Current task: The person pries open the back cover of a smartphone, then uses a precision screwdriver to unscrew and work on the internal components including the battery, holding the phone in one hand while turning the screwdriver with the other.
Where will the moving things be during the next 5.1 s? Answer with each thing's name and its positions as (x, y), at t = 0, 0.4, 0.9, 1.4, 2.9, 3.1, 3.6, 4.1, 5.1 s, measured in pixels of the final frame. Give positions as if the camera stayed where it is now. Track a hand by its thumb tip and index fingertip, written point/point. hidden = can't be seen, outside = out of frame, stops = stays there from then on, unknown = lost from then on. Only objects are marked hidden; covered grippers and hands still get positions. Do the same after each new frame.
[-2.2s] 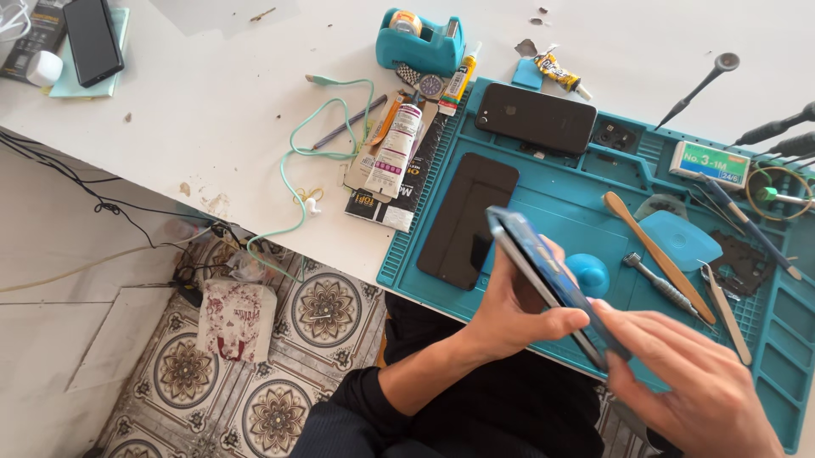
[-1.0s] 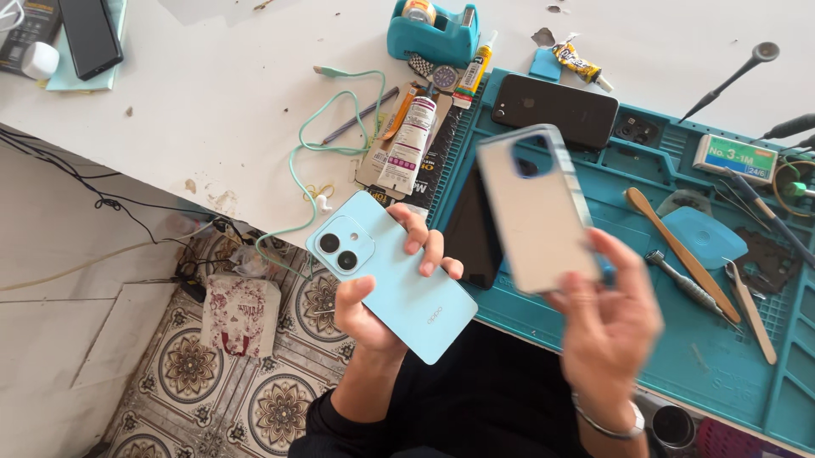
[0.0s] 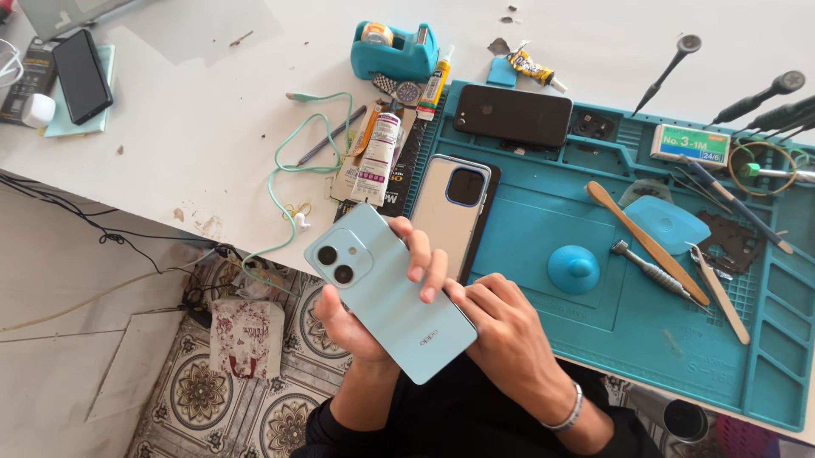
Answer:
light blue OPPO back cover: (391, 293) (399, 287) (402, 290) (448, 298) (571, 314) (573, 314) (572, 312) (436, 218) (436, 218)
smartphone body with battery: (391, 293) (397, 288) (396, 291) (442, 298) (568, 314) (571, 314) (567, 312) (562, 310) (581, 291)
beige phone case with blue trim: (450, 214) (450, 214) (448, 192) (438, 263) stops
blue rubber bulb tool: (573, 270) (573, 270) (573, 270) (567, 264) (712, 248) stops
left hand: (319, 290)/(404, 229) (329, 285)/(415, 222) (336, 289)/(422, 228) (357, 266)/(472, 233) (557, 353)/(544, 252) (552, 351)/(536, 255) (556, 363)/(530, 255) (484, 275)/(393, 197) (610, 358)/(601, 268)
right hand: (461, 324)/(449, 286) (451, 311)/(449, 263) (450, 306)/(452, 276) (577, 281)/(592, 247) (591, 363)/(604, 282) (590, 371)/(606, 288) (595, 366)/(623, 286) (585, 360)/(612, 288) (673, 316)/(679, 284)

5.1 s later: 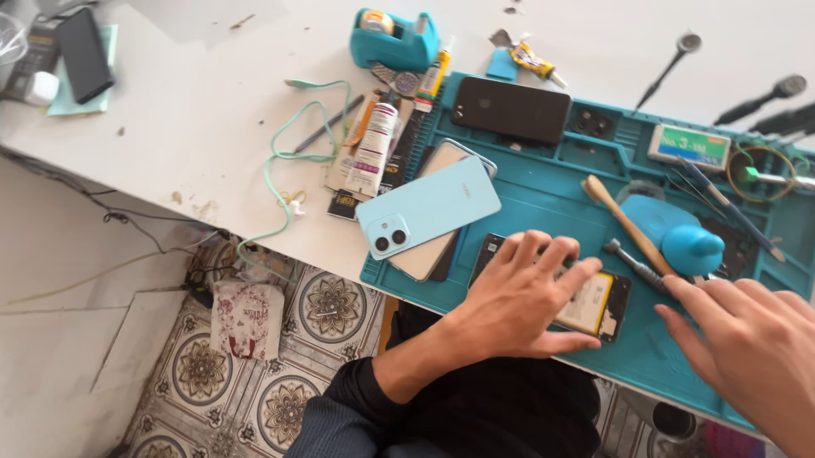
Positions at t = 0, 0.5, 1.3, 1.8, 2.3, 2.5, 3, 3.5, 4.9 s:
dark grey precision screwdriver: (639, 267) (636, 252) (647, 238) (690, 207) (724, 207) (688, 241) (714, 250) (694, 258) (659, 266)
left hand: (596, 349)/(592, 262) (603, 328)/(598, 240) (600, 331)/(592, 242) (589, 324)/(590, 252) (606, 350)/(613, 251) (605, 347)/(607, 245) (615, 347)/(597, 269) (617, 348)/(593, 267) (626, 310)/(595, 261)
right hand: (663, 312)/(671, 280) (648, 281)/(666, 270) (658, 263)/(655, 230) (701, 236)/(707, 199) (711, 227)/(703, 215) (648, 266)/(686, 245) (677, 259)/(687, 264) (651, 269)/(675, 231) (623, 269)/(663, 237)

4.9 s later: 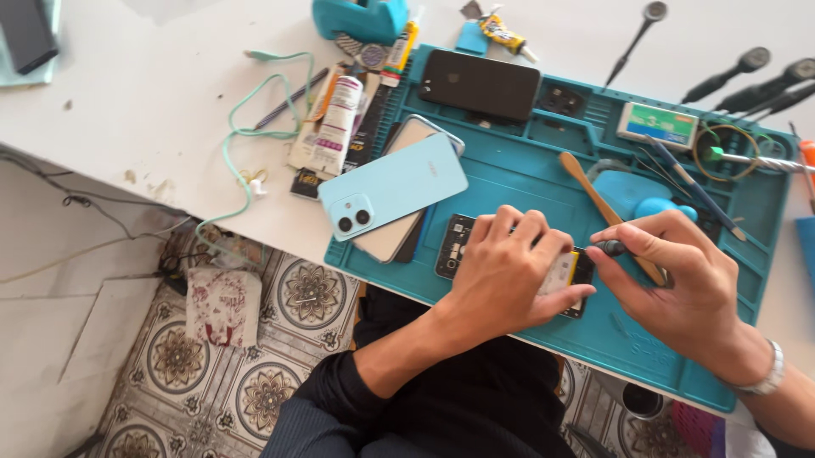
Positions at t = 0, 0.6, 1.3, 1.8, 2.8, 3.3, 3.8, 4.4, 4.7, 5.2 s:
dark grey precision screwdriver: (614, 247) (612, 241) (619, 257) (636, 260) (636, 254) (626, 258) (625, 261) (635, 262) (651, 256) (646, 248)
left hand: (588, 293)/(560, 244) (593, 297)/(581, 230) (603, 320)/(578, 243) (573, 286)/(565, 236) (548, 238)/(553, 223) (569, 253)/(563, 229) (582, 286)/(577, 257) (597, 296)/(581, 269) (590, 271)/(588, 260) (571, 247)/(576, 226)
right hand: (586, 251)/(623, 218) (599, 243)/(621, 222) (621, 254)/(651, 257) (644, 260)/(682, 254) (647, 237)/(684, 250) (628, 253)/(671, 265) (622, 262)/(656, 270) (637, 260)/(675, 261) (674, 249)/(720, 254) (641, 239)/(677, 242)

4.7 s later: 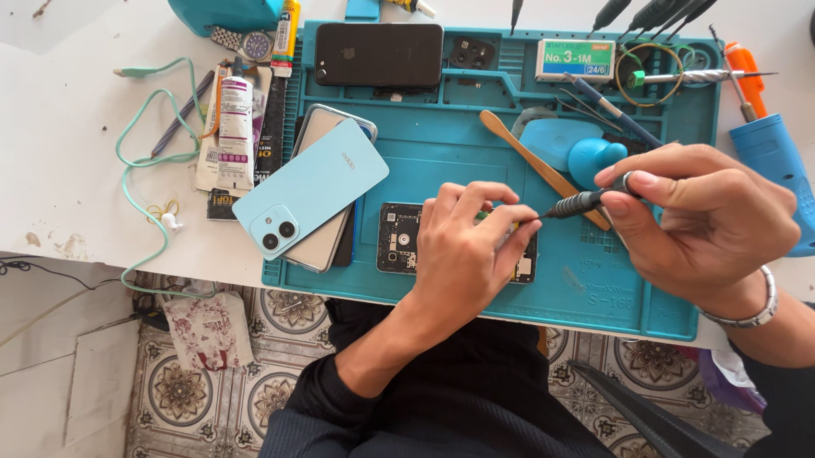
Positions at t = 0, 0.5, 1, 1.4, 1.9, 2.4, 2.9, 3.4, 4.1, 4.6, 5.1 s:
dark grey precision screwdriver: (586, 201) (580, 193) (555, 242) (554, 234) (548, 249) (542, 255) (547, 254) (546, 257) (551, 254) (551, 244) (566, 238)
left hand: (536, 226)/(530, 215) (513, 205)/(513, 182) (495, 210)/(495, 184) (500, 212)/(503, 190) (518, 262)/(535, 234) (533, 271)/(542, 239) (524, 267)/(546, 240) (553, 288)/(534, 236) (556, 311)/(519, 255) (507, 272)/(550, 218) (507, 266)/(533, 234)
right hand: (607, 189)/(652, 185) (574, 185)/(609, 181) (561, 232)/(586, 215) (560, 228)/(585, 214) (546, 255)/(573, 249) (536, 272)/(556, 255) (547, 272)/(557, 252) (543, 284)/(557, 259) (554, 275)/(567, 256) (550, 248)/(571, 240) (572, 237)/(595, 221)

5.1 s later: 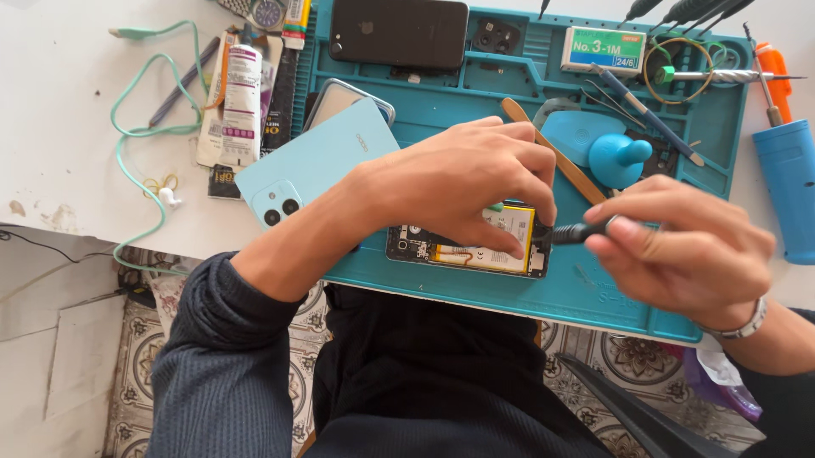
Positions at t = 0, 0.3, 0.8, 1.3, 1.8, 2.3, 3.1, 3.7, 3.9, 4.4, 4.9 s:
dark grey precision screwdriver: (582, 232) (595, 203) (609, 179) (580, 229) (560, 264) (552, 287) (553, 291) (554, 291) (555, 292) (554, 287) (612, 176)
left hand: (516, 258)/(545, 226) (531, 232)/(534, 218) (526, 183)/(523, 178) (537, 184)/(513, 171) (534, 190)/(512, 174) (532, 188)/(515, 174) (539, 187)/(520, 173) (538, 187)/(517, 175) (538, 189)/(517, 174) (538, 188)/(517, 175) (521, 205)/(525, 189)
right hand: (587, 231)/(614, 216) (615, 201)/(656, 194) (622, 171)/(660, 172) (581, 226)/(609, 208) (554, 271)/(570, 252) (548, 312)/(544, 294) (546, 319)/(558, 302) (537, 300)/(566, 300) (540, 307)/(567, 300) (547, 294)/(565, 293) (624, 173)/(689, 153)

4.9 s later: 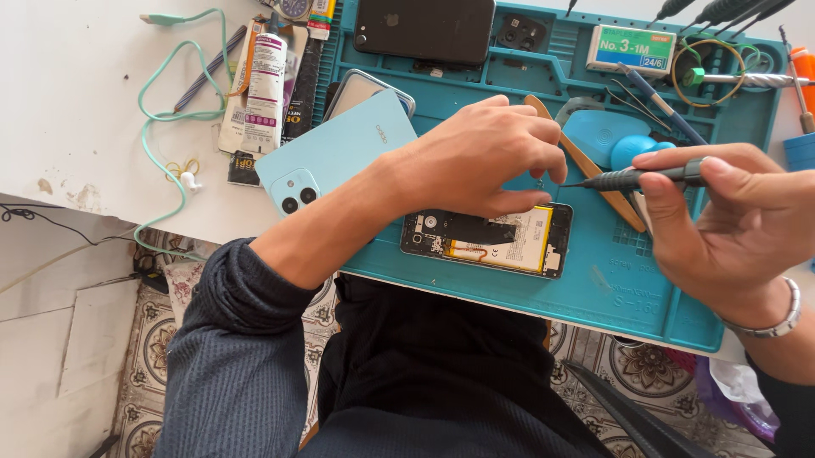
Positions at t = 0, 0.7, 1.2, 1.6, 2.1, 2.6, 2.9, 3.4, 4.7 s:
dark grey precision screwdriver: (637, 178) (582, 263) (578, 268) (578, 281) (575, 287) (566, 285) (576, 285) (623, 236) (622, 197)
left hand: (541, 205)/(546, 189) (549, 202)/(537, 188) (550, 200)/(537, 187) (551, 198)/(535, 185) (551, 199)/(539, 186) (549, 202)/(537, 188) (550, 199)/(541, 185) (515, 260)/(495, 235) (546, 265)/(526, 256)
right hand: (649, 176)/(720, 157) (577, 264)/(599, 236) (564, 273)/(588, 257) (557, 303)/(577, 288) (560, 295)/(586, 295) (577, 309)/(581, 285) (581, 305)/(602, 293) (610, 231)/(656, 231) (612, 194)/(668, 182)

